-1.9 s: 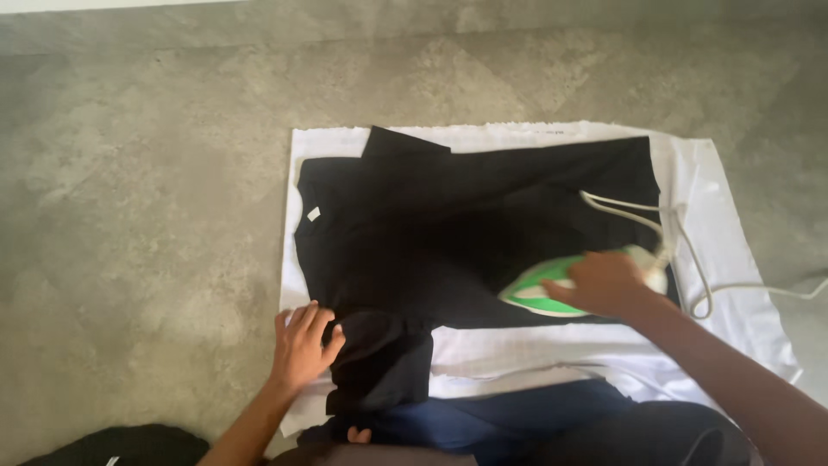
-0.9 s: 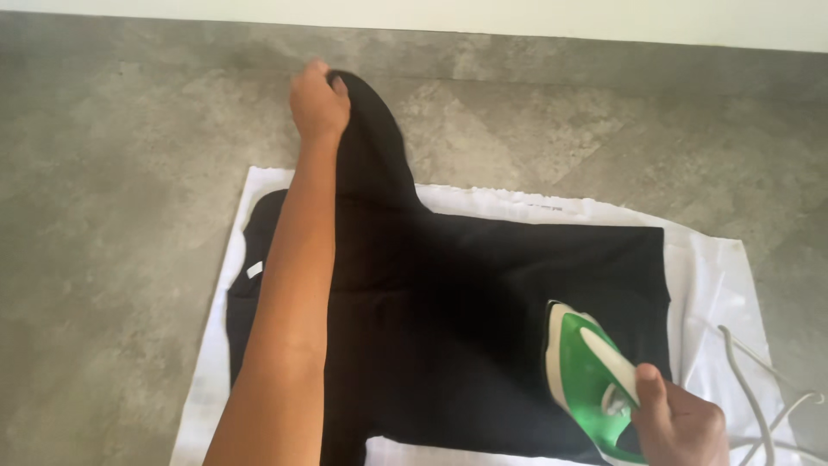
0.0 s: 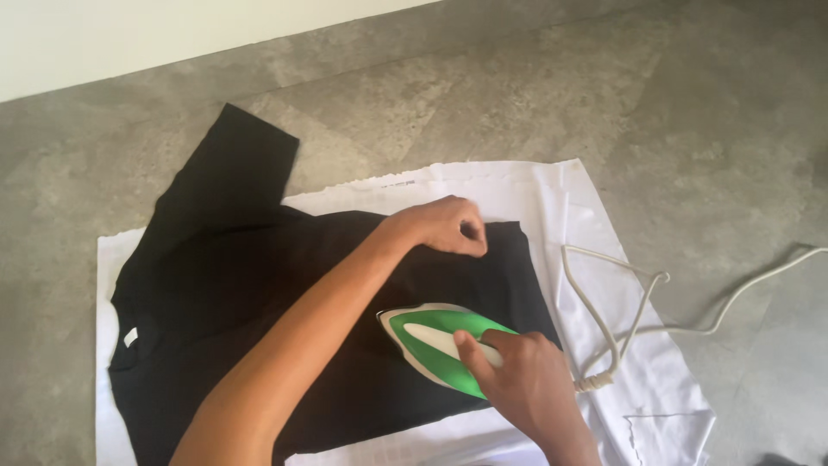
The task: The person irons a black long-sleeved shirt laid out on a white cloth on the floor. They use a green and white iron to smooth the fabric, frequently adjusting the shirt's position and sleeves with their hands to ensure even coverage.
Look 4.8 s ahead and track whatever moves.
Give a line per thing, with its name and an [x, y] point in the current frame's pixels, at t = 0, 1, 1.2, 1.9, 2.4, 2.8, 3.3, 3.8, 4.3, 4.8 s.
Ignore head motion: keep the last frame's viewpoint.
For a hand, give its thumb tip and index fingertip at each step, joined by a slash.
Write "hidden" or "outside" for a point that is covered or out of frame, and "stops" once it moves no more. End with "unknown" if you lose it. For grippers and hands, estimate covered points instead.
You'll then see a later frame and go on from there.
green and white iron: [459, 347] [458, 360] [460, 357] [586, 320] [597, 318] [536, 337] [493, 360] [533, 343] [587, 323] [562, 319]
black shirt: [330, 324] [338, 315] [336, 310] [348, 308] [357, 322] [362, 309] [358, 315] [359, 325] [372, 326] [381, 327]
left hand: [478, 250]/[474, 257] [492, 180]/[493, 171] [473, 121]/[477, 123] [546, 394]/[541, 369] [446, 456]/[443, 440] outside outside [427, 461]/[441, 432] [554, 460]/[559, 463] [177, 231]/[145, 220]
right hand: [461, 338]/[484, 365] [443, 353]/[482, 386] [445, 351]/[483, 383] [623, 292]/[634, 356] [641, 291]/[628, 358] [560, 296]/[578, 357] [498, 316]/[531, 374] [553, 303]/[585, 370] [628, 293]/[628, 365] [592, 282]/[606, 351]

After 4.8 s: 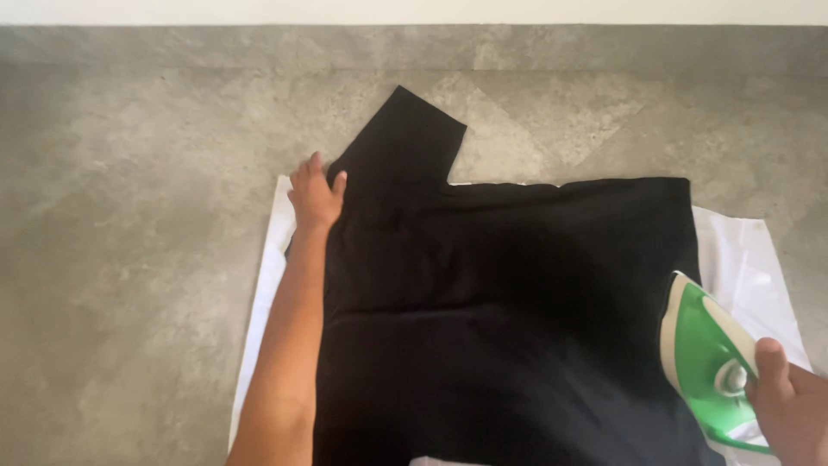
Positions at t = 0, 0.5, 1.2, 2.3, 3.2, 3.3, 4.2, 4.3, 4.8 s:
green and white iron: [714, 365] [666, 359] [623, 364] [395, 282] [562, 272] [496, 265] [415, 303] [389, 309] [604, 313]
black shirt: [492, 317] [472, 302] [458, 305] stops
left hand: [342, 172]/[317, 154] [352, 131]/[341, 128] [393, 265]/[392, 239] [329, 384]/[300, 336] stops
right hand: [770, 337]/[761, 413] [711, 343]/[702, 396] [624, 350]/[650, 372] [354, 247]/[395, 256] [526, 252]/[553, 248] [456, 254]/[494, 252] [354, 293]/[397, 300] [326, 301]/[368, 310] [568, 296]/[614, 306]

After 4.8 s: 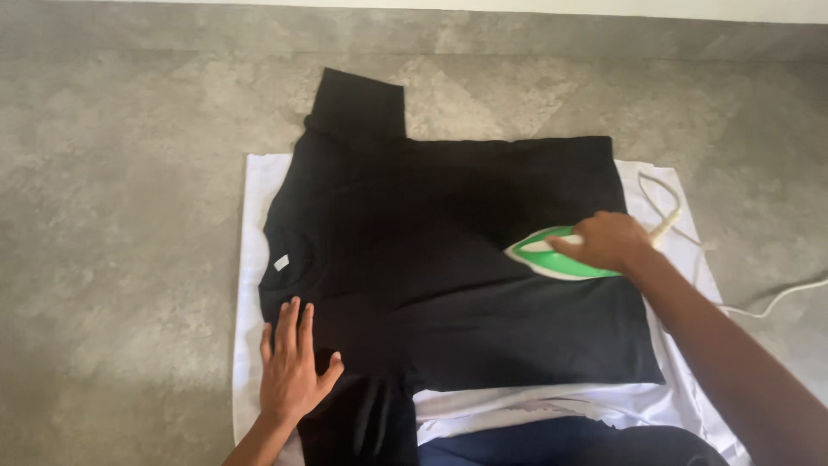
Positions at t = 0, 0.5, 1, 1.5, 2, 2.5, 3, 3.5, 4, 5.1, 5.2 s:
green and white iron: [574, 252] [421, 295] [552, 306] [504, 318] [541, 320] [577, 234] [554, 238] [352, 236] [319, 222] [323, 302] [313, 296]
left hand: [336, 353]/[308, 307] [329, 351]/[299, 307] [329, 351]/[326, 314] [319, 347]/[310, 309] [323, 350]/[324, 309] [324, 349]/[325, 309] [327, 351]/[322, 308] [333, 354]/[322, 307] [332, 354]/[320, 308] [337, 367]/[319, 382] [341, 372]/[321, 385]
right hand: [546, 241]/[580, 248] [369, 305]/[406, 299] [515, 302]/[552, 304] [460, 327]/[507, 332] [507, 333]/[544, 325] [544, 213]/[585, 221] [526, 231]/[559, 226] [314, 230]/[352, 216] [280, 214]/[323, 201] [285, 308]/[328, 283] [275, 301]/[316, 279]

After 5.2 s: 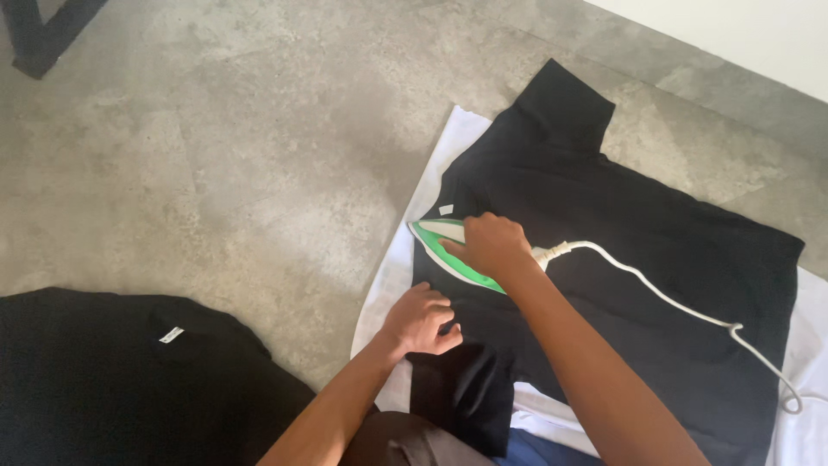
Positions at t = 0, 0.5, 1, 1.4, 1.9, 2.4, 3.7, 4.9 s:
green and white iron: [470, 252] [504, 255] [527, 250] [543, 233] [515, 216] [500, 209] [480, 216] [476, 228]
left hand: [458, 328]/[435, 331] [458, 328]/[432, 331] [459, 283]/[450, 282] [457, 248]/[442, 209] [458, 254]/[461, 216] [454, 258]/[461, 221] [417, 253]/[424, 246] [418, 253]/[420, 251]
right hand: [442, 241]/[473, 239] [477, 241]/[510, 237] [497, 226]/[534, 231] [523, 200]/[560, 216] [487, 190]/[524, 194] [474, 197]/[503, 190] [448, 218]/[474, 206] [440, 220]/[471, 216]

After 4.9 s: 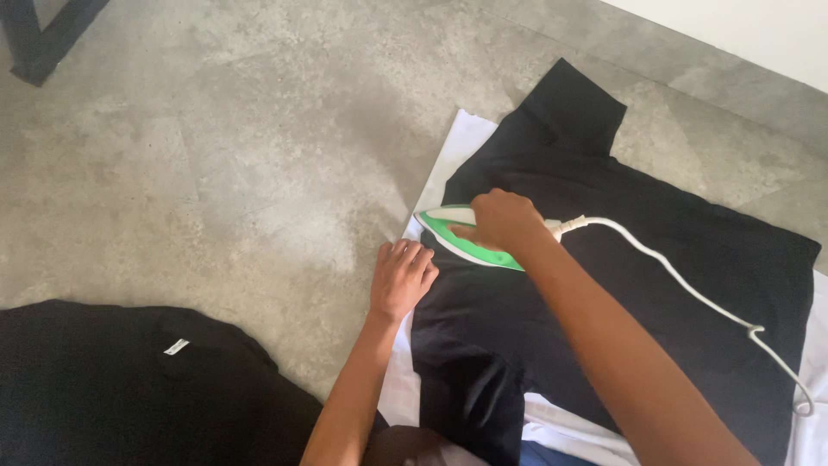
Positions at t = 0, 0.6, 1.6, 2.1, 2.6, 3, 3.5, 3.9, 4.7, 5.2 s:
green and white iron: [485, 234] [484, 234] [501, 225] [693, 338] [551, 317] [693, 386] [639, 357] [562, 269] [729, 330] [513, 316]
left hand: [426, 259]/[428, 257] [424, 259]/[428, 259] [426, 260]/[431, 257] [425, 262]/[434, 261] [402, 265]/[416, 248] [418, 288]/[405, 248] [427, 314]/[416, 246] [442, 303]/[440, 247] [463, 335]/[464, 248] [441, 260]/[447, 242]
right hand: [449, 227]/[481, 221] [451, 235]/[480, 222] [472, 198]/[505, 204] [672, 316]/[700, 325] [505, 310]/[503, 297] [661, 379]/[679, 373] [611, 358]/[633, 352] [533, 254]/[557, 251] [704, 321]/[733, 320] [488, 318]/[485, 319]

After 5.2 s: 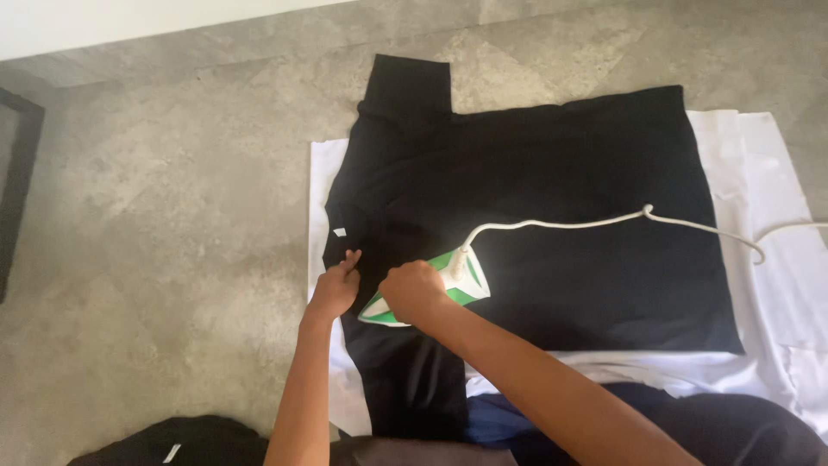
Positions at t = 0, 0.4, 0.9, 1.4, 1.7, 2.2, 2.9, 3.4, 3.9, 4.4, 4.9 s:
green and white iron: [427, 290] [581, 292] outside outside outside outside outside outside outside stops
black shirt: [511, 228] [511, 228] [511, 228] [511, 228] [511, 228] [511, 228] [511, 228] [511, 228] [511, 228] [487, 233] [486, 218]
left hand: [354, 271]/[358, 252] [387, 275]/[364, 246] [376, 288]/[348, 254] [357, 285]/[326, 249] [356, 281]/[324, 249] [359, 284]/[325, 253] [368, 282]/[332, 256] [366, 286]/[331, 259] [407, 319]/[385, 290] [407, 397]/[404, 386] [437, 353]/[394, 279]
right hand: [405, 302]/[404, 303] [549, 304]/[572, 294] outside outside outside outside outside [815, 214]/[813, 211] [813, 228]/outside [597, 353]/[596, 333] [627, 307]/[620, 278]

